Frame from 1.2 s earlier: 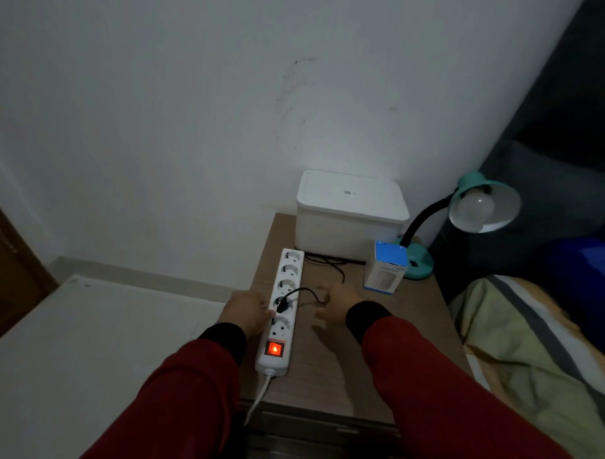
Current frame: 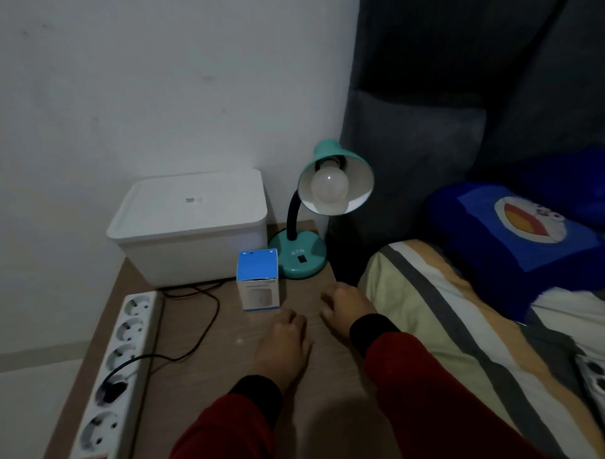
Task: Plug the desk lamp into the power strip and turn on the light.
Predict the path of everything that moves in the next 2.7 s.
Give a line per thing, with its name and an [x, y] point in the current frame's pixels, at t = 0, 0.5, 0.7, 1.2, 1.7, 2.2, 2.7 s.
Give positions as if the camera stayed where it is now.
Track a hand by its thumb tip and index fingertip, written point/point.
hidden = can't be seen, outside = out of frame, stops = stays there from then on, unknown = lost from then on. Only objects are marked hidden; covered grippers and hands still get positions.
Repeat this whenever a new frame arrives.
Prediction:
right hand: [323, 305]/[326, 299] [302, 282]/[306, 255] [303, 281]/[306, 254] [303, 279]/[305, 255] [308, 285]/[303, 267] [304, 283]/[304, 258] [303, 277]/[305, 253]

